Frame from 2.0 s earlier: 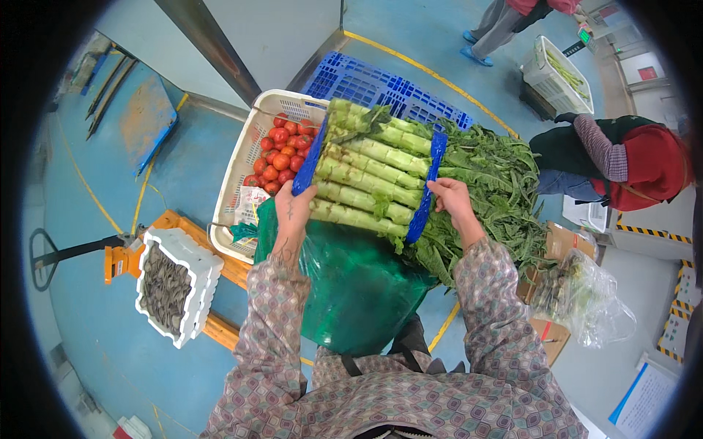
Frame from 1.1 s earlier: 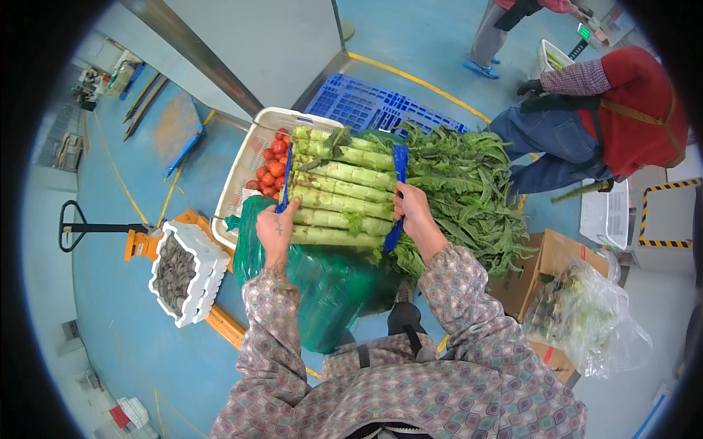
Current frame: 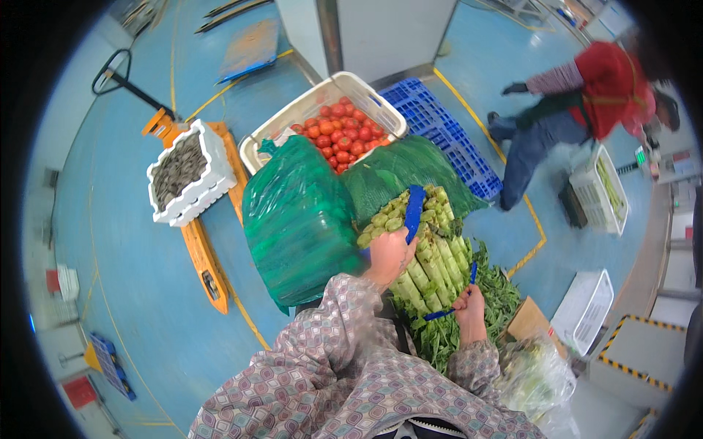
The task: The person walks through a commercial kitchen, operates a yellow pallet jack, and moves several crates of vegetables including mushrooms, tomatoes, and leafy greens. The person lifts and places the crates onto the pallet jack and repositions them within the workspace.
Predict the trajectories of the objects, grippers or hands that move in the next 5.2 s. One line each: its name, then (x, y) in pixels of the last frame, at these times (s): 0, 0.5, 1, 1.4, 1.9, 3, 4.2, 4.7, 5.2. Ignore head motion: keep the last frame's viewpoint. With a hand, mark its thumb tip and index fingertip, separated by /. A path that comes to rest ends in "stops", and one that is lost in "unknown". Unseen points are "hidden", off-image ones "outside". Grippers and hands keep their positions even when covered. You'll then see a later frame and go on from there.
celtuce bundle tied with blue straps: (435, 272) (459, 263) (402, 278) (387, 301) (364, 342) (242, 326) (246, 265) (261, 253) (271, 241)
left hand: (415, 242)/(403, 242) (449, 251)/(438, 254) (392, 305)/(387, 307) (373, 340)/(366, 342) (354, 362)/(348, 365) (226, 359)/(224, 362) (223, 314)/(218, 313) (235, 299)/(232, 298) (230, 287)/(232, 289)
right hand: (471, 284)/(469, 292) (484, 289)/(482, 296) (439, 323)/(436, 332) (430, 345)/(428, 354) (402, 352)/(403, 359) (264, 326)/(264, 332) (237, 268)/(235, 274) (248, 258)/(247, 262) (253, 248)/(256, 255)

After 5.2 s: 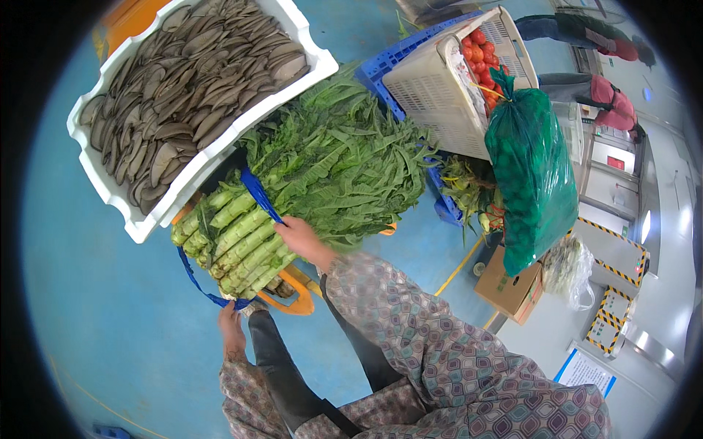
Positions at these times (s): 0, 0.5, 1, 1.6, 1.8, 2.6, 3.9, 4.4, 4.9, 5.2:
celtuce bundle tied with blue straps: (288, 198) (271, 218) (274, 216) (340, 241) (360, 251) (400, 229) (402, 219) stops
green plastic bag of vegetables: (531, 176) (531, 176) (531, 176) (531, 176) (531, 176) (531, 176) (531, 176) (229, 77) (233, 85) (232, 11)
left hand: (233, 301)/(234, 301) (227, 317)/(230, 316) (235, 294)/(225, 297) (315, 324)/(299, 322) (348, 323)/(332, 317) (376, 321)/(367, 314) (293, 356)/(291, 349) (167, 203)/(188, 171) (177, 198)/(200, 169) (167, 177)/(204, 140)
right hand: (276, 225)/(279, 233) (260, 247)/(265, 253) (267, 237)/(268, 249) (358, 270)/(353, 278) (392, 279)/(391, 288) (417, 241)/(416, 246) (328, 227)/(309, 212) outside outside outside

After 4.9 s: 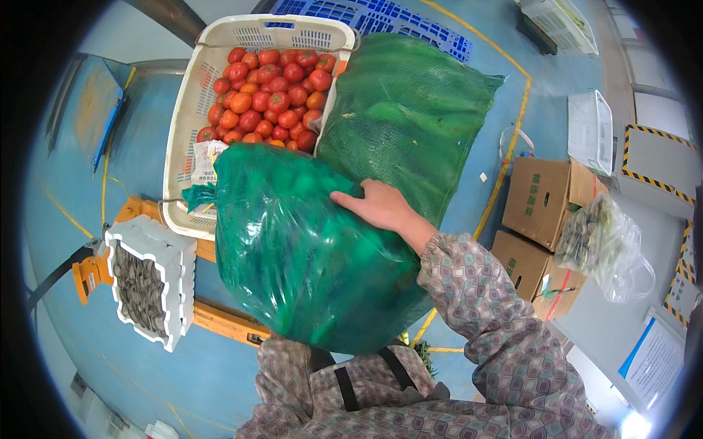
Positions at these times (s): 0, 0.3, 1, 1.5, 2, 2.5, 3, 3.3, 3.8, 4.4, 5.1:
green plastic bag of vegetables: (319, 250) (320, 238) (418, 157) (394, 182) stops
white plastic basket of tomatoes: (258, 115) (258, 115) (258, 115) (248, 162) (283, 149) (266, 163) (248, 188) (245, 249) (226, 299) (216, 319) (209, 347)
left hand: (273, 270)/(291, 260) (274, 276)/(296, 265) (377, 242)/(337, 207) (266, 376)/(263, 375) (276, 401)/(278, 398) (255, 393)/(259, 391) (290, 420)/(294, 417) (293, 424)/(296, 421) (280, 427)/(282, 424) (250, 380)/(252, 372) (235, 351)/(235, 354)
right hand: (335, 197)/(366, 196) (396, 189)/(403, 188) (473, 185)/(491, 171) (269, 224)/(272, 199) (321, 221)/(331, 213) (301, 248)/(317, 244) (277, 251)/(290, 241) (290, 301)/(304, 296) (279, 338)/(291, 335) (279, 354)/(290, 351) (270, 360)/(279, 361)

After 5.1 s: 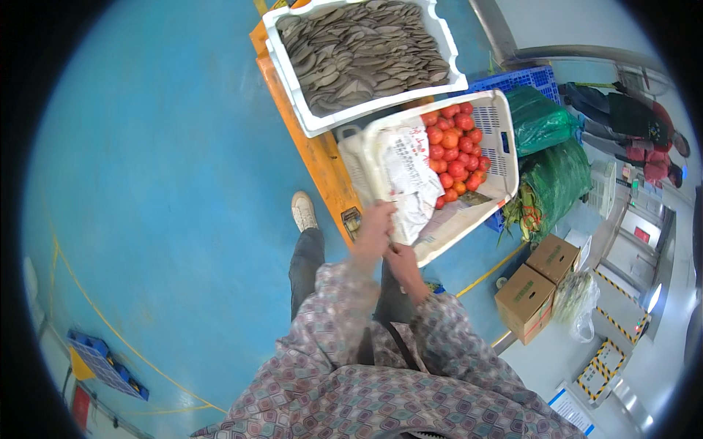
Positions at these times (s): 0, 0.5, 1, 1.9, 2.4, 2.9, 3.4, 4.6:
celtuce bundle tied with blue straps: (436, 290) (436, 290) (436, 290) (436, 290) (436, 290) (436, 290) (440, 304) (440, 299)
white plastic basket of tomatoes: (431, 173) (413, 170) (509, 183) stops
left hand: (388, 205)/(383, 208) (341, 220)/(335, 218) (294, 220)/(282, 210) (294, 195)/(292, 193) (280, 188)/(271, 191) (399, 212)/(392, 207) (416, 246)/(411, 238) (403, 288)/(401, 281)
right hand: (382, 248)/(385, 255) (339, 255)/(345, 263) (405, 257)/(403, 258) (388, 265)/(380, 263) (384, 270)/(377, 269) (396, 305)/(391, 301) (413, 306)/(409, 302) (417, 318)/(416, 316)

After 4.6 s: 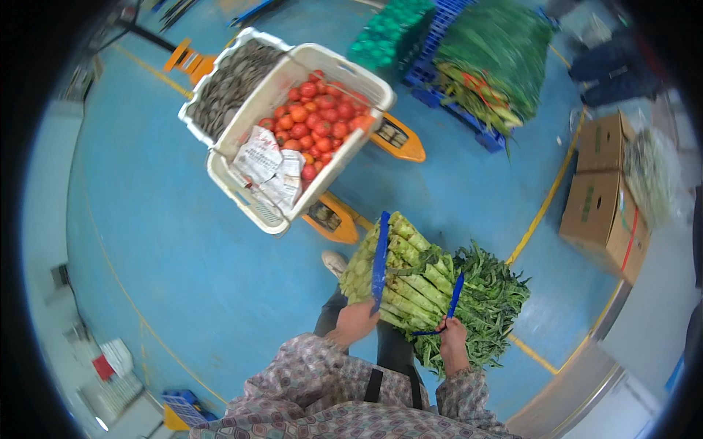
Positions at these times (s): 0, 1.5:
celtuce bundle tied with blue straps: (434, 291) (412, 190)
left hand: (377, 315)/(371, 309) (392, 259)/(383, 262)
right hand: (447, 319)/(442, 319) (414, 188)/(412, 191)

